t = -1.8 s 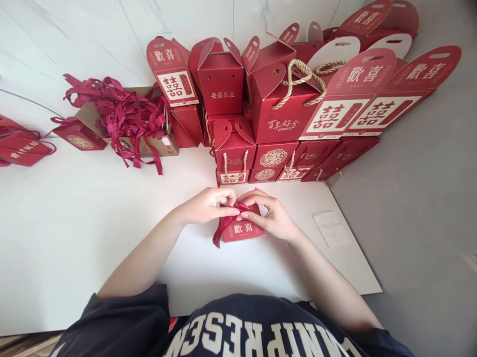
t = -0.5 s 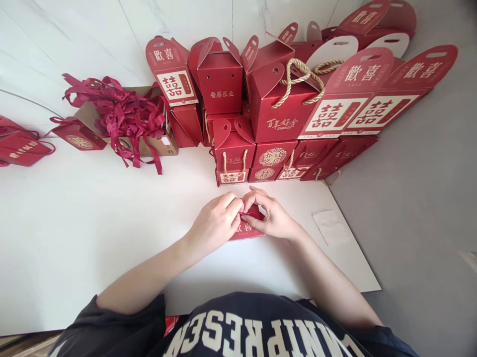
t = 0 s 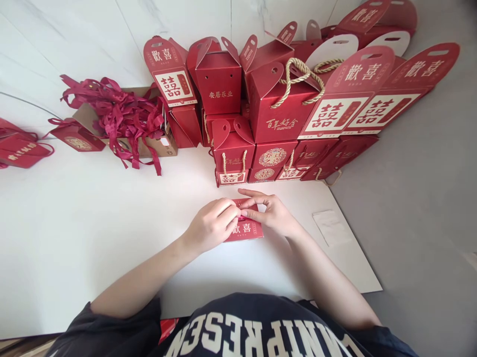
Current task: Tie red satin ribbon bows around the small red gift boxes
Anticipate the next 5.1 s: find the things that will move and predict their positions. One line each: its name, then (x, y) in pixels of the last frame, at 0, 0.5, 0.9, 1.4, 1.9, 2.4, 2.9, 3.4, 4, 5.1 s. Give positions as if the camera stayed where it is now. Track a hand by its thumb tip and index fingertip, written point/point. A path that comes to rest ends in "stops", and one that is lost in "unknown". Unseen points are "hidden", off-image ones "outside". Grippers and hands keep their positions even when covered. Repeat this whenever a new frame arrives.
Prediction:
small red gift box: (246, 224) (242, 223) (241, 223) (241, 222) (240, 223) (242, 223) (244, 224) (240, 223) (239, 223) (235, 225)
red satin ribbon: (241, 214) (239, 215) (238, 216) (241, 219) (239, 217) (239, 220) (241, 221) (236, 222) stops
left hand: (234, 214)/(236, 221) (233, 213)/(228, 214) (231, 208)/(226, 222) (227, 218)/(220, 224) (224, 221)/(223, 216) (229, 225)/(237, 224) (234, 222)/(237, 218) (219, 227)/(228, 220) (224, 214)/(219, 218) (231, 220)/(208, 225)
right hand: (242, 213)/(239, 209) (243, 215)/(241, 211) (245, 217)/(242, 215) (255, 213)/(254, 215) (261, 210)/(260, 209) (260, 207)/(257, 209) (268, 226)/(264, 232) (253, 217)/(253, 216) (251, 216)/(252, 216) (251, 211)/(266, 225)

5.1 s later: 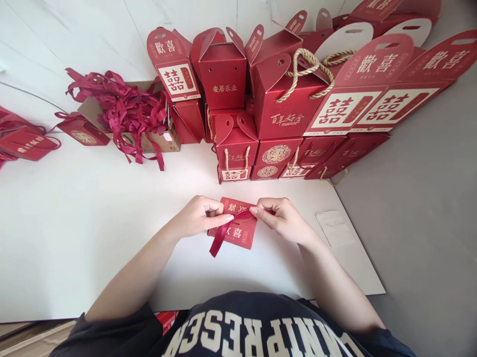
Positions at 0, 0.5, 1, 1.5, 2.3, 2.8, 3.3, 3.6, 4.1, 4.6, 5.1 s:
small red gift box: (236, 222) (239, 226) (240, 229) (241, 230) (241, 230) (241, 231) (242, 231) (241, 229) (240, 228) (238, 223) (239, 221)
red satin ribbon: (233, 220) (239, 223) (237, 227) (239, 229) (235, 224) (234, 224) (234, 223) (237, 225) (236, 224) (234, 218) (236, 215)
left hand: (231, 217)/(209, 221) (236, 226)/(216, 226) (237, 232)/(214, 226) (238, 234)/(216, 227) (239, 227)/(215, 229) (240, 228)/(216, 229) (241, 228)/(216, 229) (240, 232)/(217, 229) (235, 234)/(219, 226) (221, 207)/(214, 221) (222, 206)/(214, 219)
right hand: (252, 209)/(267, 223) (270, 227)/(269, 228) (244, 231)/(245, 229) (253, 230)/(254, 230) (249, 221)/(241, 211) (247, 214)/(243, 207) (247, 212)/(245, 213) (255, 211)/(245, 205) (255, 212)/(245, 203) (256, 209)/(247, 201) (257, 207)/(250, 200)

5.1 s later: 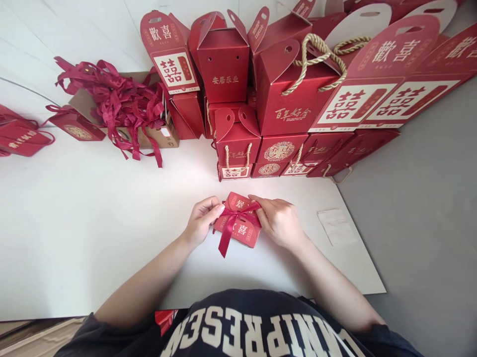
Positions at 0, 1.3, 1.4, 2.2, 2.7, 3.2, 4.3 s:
small red gift box: (239, 220) (246, 215) (244, 215) (242, 213) (244, 212) (238, 212) (231, 208)
red satin ribbon: (236, 214) (242, 208) (240, 208) (239, 207) (241, 206) (235, 204) (226, 202)
left hand: (222, 205)/(214, 218) (232, 215)/(222, 217) (234, 216)/(220, 215) (225, 204)/(215, 217) (227, 205)/(217, 217) (222, 201)/(210, 216) (220, 199)/(203, 216)
right hand: (258, 205)/(251, 198) (262, 195)/(258, 194) (259, 198)/(256, 193) (267, 203)/(276, 218) (272, 206)/(280, 215) (256, 263)/(238, 257) (229, 231)/(231, 246)

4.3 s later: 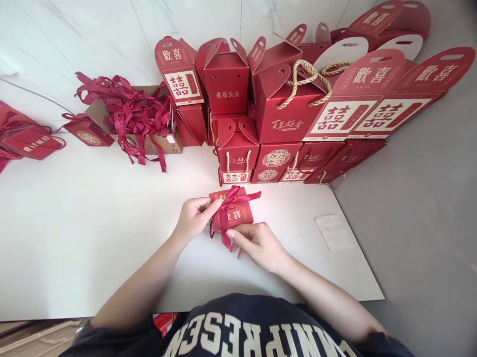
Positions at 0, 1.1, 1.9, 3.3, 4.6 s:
small red gift box: (231, 210) (236, 218) (241, 221) (236, 218) (238, 231)
red satin ribbon: (227, 204) (233, 212) (237, 214) (236, 212) (236, 226)
left hand: (221, 202)/(204, 218) (234, 222)/(224, 220) (237, 228)/(229, 220) (226, 215)/(213, 220) (231, 239)/(223, 232)
right hand: (229, 232)/(230, 247) (249, 215)/(243, 206) (246, 203)/(242, 209) (259, 216)/(246, 203) (251, 214)/(246, 224)

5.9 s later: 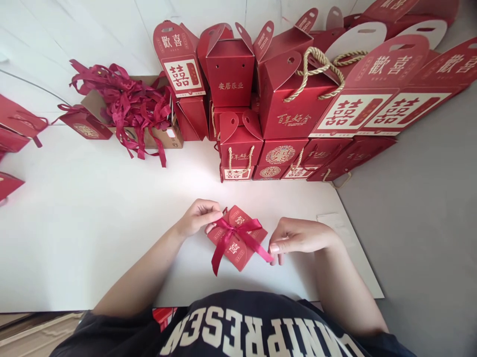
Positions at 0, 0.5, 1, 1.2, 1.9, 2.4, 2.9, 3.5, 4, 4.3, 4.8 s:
small red gift box: (237, 237) (238, 223) (238, 221) (235, 221) (244, 230) (244, 231) (246, 228) (246, 229) (252, 228) stops
red satin ribbon: (235, 230) (236, 219) (235, 216) (232, 216) (244, 222) (244, 222) (246, 220) (246, 222) (255, 221) stops
left hand: (223, 214)/(212, 225) (225, 215)/(209, 223) (219, 210)/(210, 223) (215, 204)/(215, 207) (215, 222)/(221, 242) (219, 217)/(215, 230) (220, 219)/(217, 230) (217, 219)/(213, 214) (252, 219)/(250, 220) stops
right hand: (267, 247)/(270, 263) (261, 229)/(264, 239) (265, 219)/(269, 230) (271, 207)/(271, 217) (276, 196)/(265, 198) (267, 235)/(268, 238) (261, 215)/(259, 223) (261, 209)/(261, 221) (260, 206)/(259, 219) stops

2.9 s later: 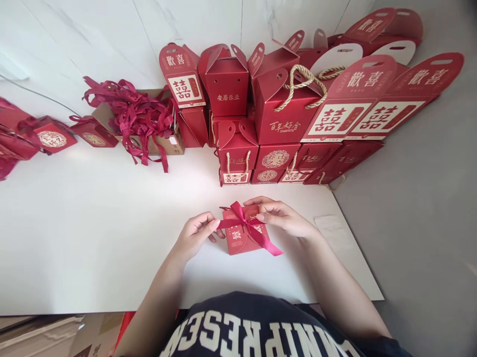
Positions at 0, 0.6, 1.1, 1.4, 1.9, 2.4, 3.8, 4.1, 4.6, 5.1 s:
left hand: (220, 221)/(216, 231) (216, 220)/(212, 216) (250, 220)/(248, 221) (249, 221)/(246, 223) (249, 221)/(246, 222) (243, 220)/(238, 211) (239, 231)/(226, 223) (239, 231)/(225, 223) (238, 228)/(229, 222) (240, 233)/(231, 225)
right hand: (258, 215)/(256, 224) (258, 210)/(259, 222) (257, 207)/(257, 220) (257, 208)/(256, 221) (259, 207)/(257, 218) (265, 202)/(258, 215) (276, 216)/(285, 227) (275, 228)/(292, 237) (284, 232)/(297, 237) (267, 209)/(265, 211)

